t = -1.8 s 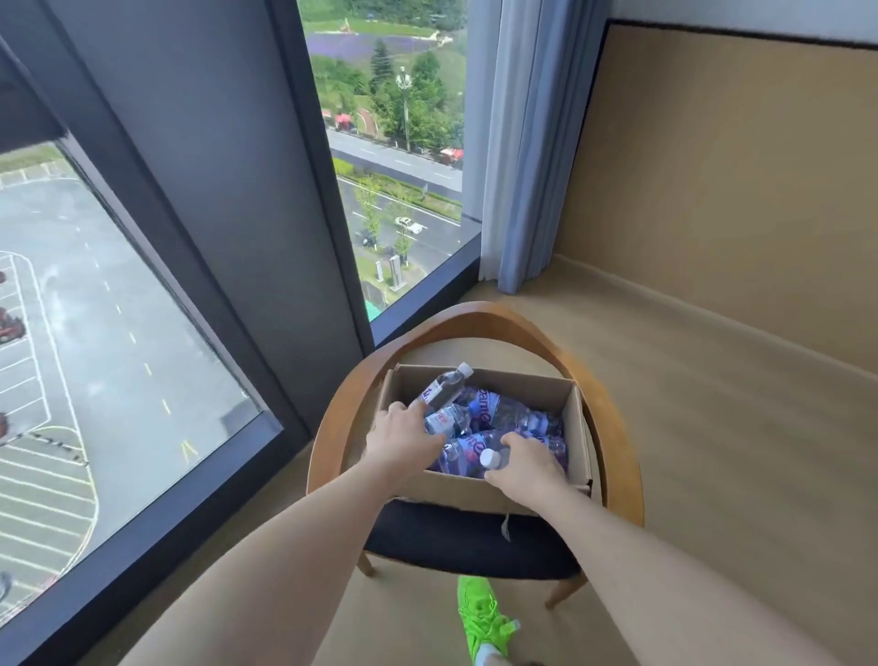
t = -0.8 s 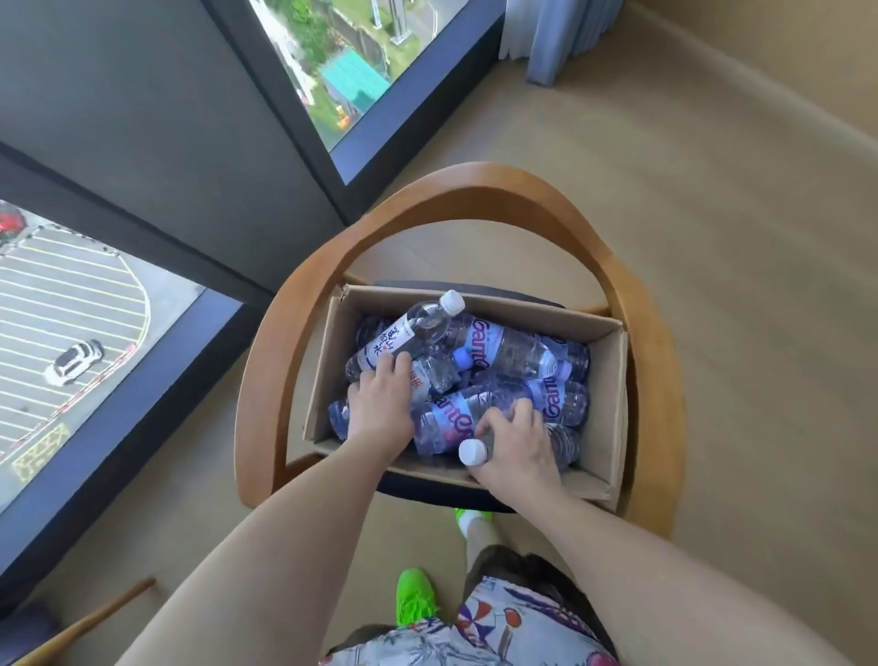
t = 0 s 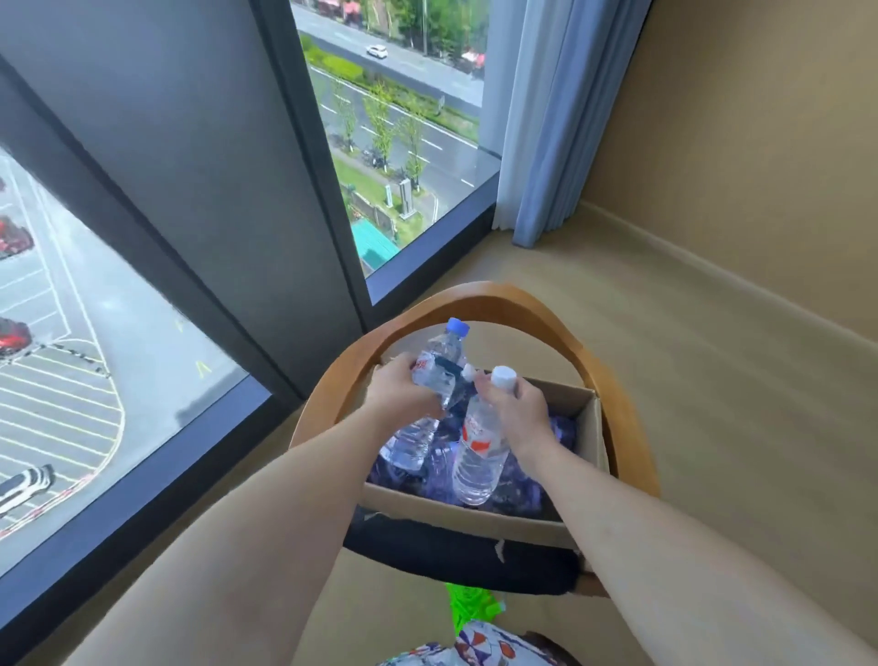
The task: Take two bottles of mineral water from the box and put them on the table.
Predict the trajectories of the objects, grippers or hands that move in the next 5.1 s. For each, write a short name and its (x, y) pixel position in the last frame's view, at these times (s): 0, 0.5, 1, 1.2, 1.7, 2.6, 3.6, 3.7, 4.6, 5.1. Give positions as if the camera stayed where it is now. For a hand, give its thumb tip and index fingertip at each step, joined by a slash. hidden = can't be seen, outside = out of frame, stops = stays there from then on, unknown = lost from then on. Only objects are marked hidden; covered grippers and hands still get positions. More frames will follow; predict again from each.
blue-capped clear water bottle: (427, 394) (274, 429) outside outside hidden hidden hidden hidden hidden hidden
white-capped water bottle with red label: (484, 438) (390, 497) (63, 605) outside hidden hidden hidden hidden hidden hidden
left hand: (444, 411)/(429, 373) (247, 447)/(281, 408) outside outside unknown
right hand: (475, 372)/(481, 387) (396, 366)/(402, 388) outside outside unknown

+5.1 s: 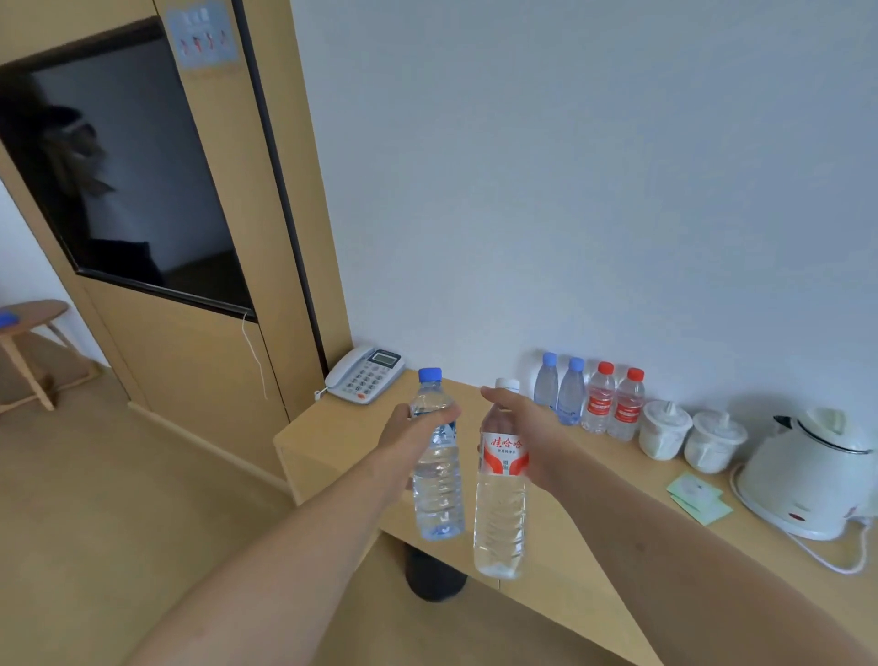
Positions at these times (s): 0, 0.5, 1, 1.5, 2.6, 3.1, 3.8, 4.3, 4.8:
blue-capped clear water bottle: (435, 457) (459, 395) (477, 387) (500, 386) (505, 377) (503, 369) (503, 369) hidden hidden
white-capped water bottle with red label: (502, 481) (487, 399) (501, 375) (516, 367) (520, 366) (508, 368) (508, 368) hidden hidden
left hand: (462, 405)/(438, 413) (460, 360)/(444, 358) (478, 345)/(467, 343) (508, 343)/(490, 344) (510, 333)/(493, 329) (529, 341)/(534, 324) (760, 554)/(798, 507) unknown
right hand: (478, 398)/(488, 416) (476, 348)/(490, 362) (493, 348)/(510, 357) (504, 345)/(520, 339) (519, 342)/(536, 329) (544, 361)/(562, 350) (754, 590)/(869, 591) unknown

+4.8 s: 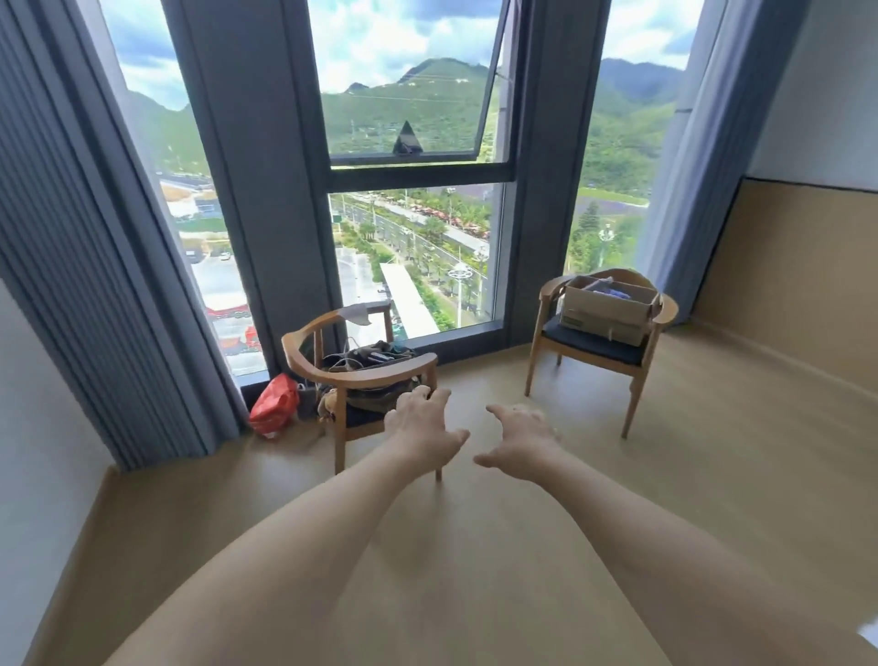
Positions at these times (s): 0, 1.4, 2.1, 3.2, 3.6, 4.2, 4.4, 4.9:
white-capped water bottle with white label: hidden (596, 286) (596, 286) (596, 286) (595, 289) (600, 284) (593, 269) (548, 231)
purple-tinted Ganten water bottle: hidden hidden (605, 298) (605, 298) (607, 303) (612, 295) (606, 278) (565, 233)
left hand: (468, 428)/(446, 387) (596, 270)/(589, 263) (593, 241)/(591, 237) (600, 278)/(595, 273) (596, 292)/(594, 286) (598, 285)/(600, 282) (596, 270)/(593, 266) (553, 225)/(550, 227)
right hand: (470, 453)/(487, 403) (598, 275)/(612, 264) (595, 249)/(608, 244) (608, 284)/(613, 298) (608, 292)/(617, 308) (609, 284)/(622, 299) (602, 267)/(607, 281) (563, 223)/(563, 228)

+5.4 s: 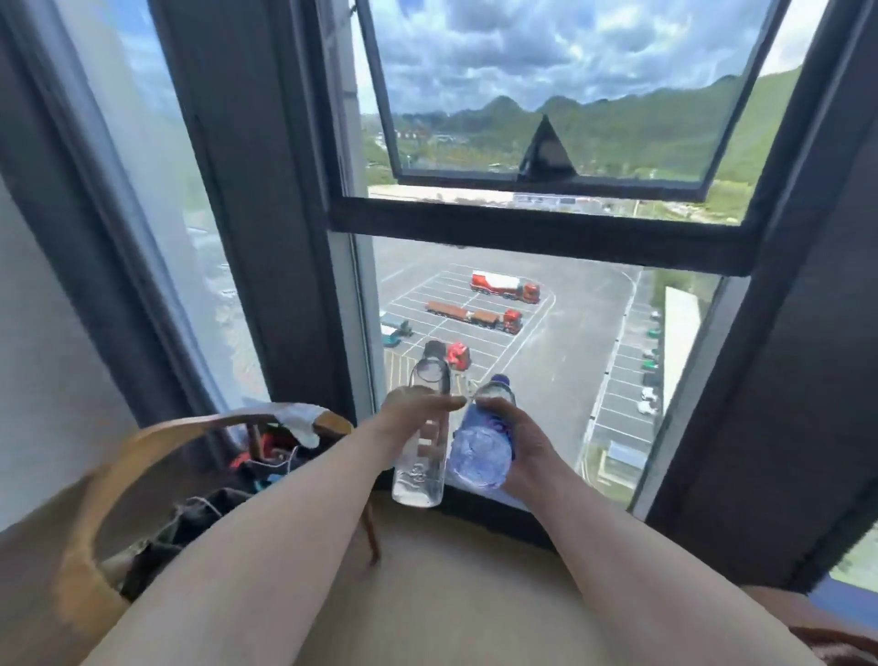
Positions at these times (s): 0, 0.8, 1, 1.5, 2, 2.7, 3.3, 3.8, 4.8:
white-capped water bottle with white label: (425, 427) outside outside hidden hidden hidden hidden hidden hidden
purple-tinted Ganten water bottle: (484, 435) outside outside hidden hidden hidden hidden hidden hidden
left hand: (469, 403)/(452, 410) outside outside unknown
right hand: (475, 410)/(456, 424) outside outside unknown

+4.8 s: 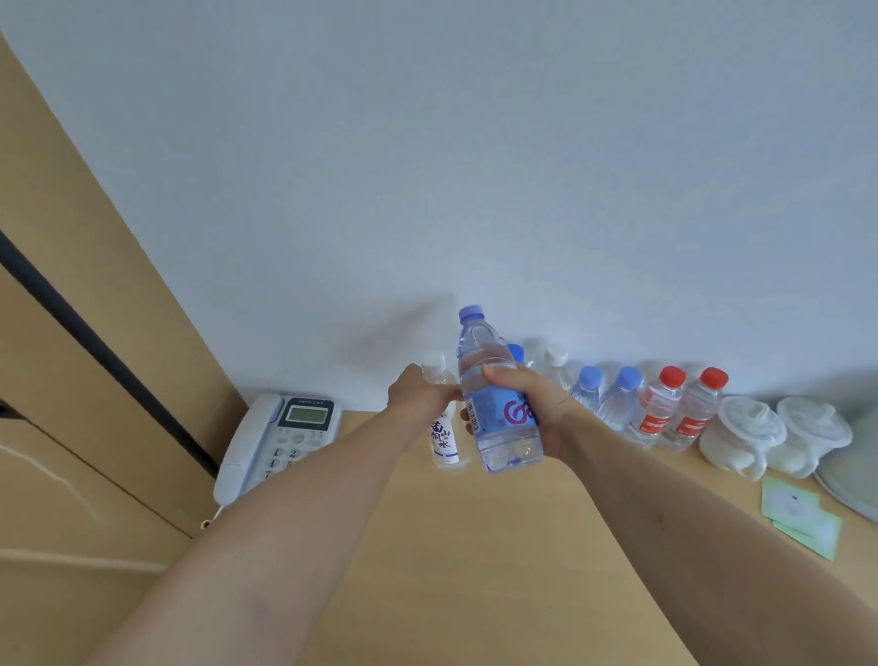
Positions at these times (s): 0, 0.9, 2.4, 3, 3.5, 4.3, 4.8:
white-capped water bottle with white label: (442, 416) (468, 392) (470, 383) stops
purple-tinted Ganten water bottle: (497, 394) (524, 417) (420, 401) (425, 403) (424, 402) (423, 388) (423, 388)
left hand: (470, 388)/(443, 380) (490, 368)/(465, 362) (367, 390)/(355, 370) (353, 402)/(344, 385) (349, 398)/(343, 380) (517, 405)/(523, 367) outside
right hand: (477, 376)/(466, 374) (503, 379)/(494, 386) (369, 390)/(400, 380) (390, 402)/(416, 371) (403, 393)/(420, 360) (563, 444)/(593, 404) outside

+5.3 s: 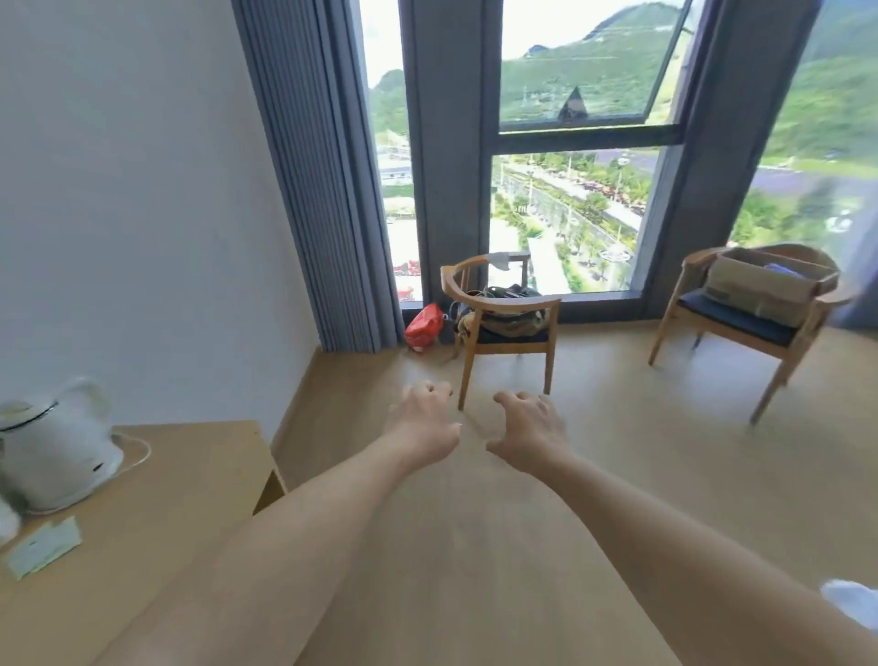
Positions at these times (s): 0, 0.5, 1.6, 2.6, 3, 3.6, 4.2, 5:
purple-tinted Ganten water bottle: hidden hidden hidden hidden hidden (765, 253) (743, 281) (741, 265)
left hand: (458, 419)/(449, 388) (625, 347)/(624, 324) (709, 253)/(708, 243) (775, 221)/(774, 218) (783, 224)/(783, 220) (769, 251)/(766, 249) (742, 277)/(740, 279) (755, 258)/(741, 269)
right hand: (484, 441)/(493, 398) (636, 362)/(653, 338) (723, 263)/(738, 253) (779, 231)/(794, 227) (793, 234)/(804, 233) (779, 252)/(788, 259) (791, 267)/(779, 272) (785, 258)/(782, 270)

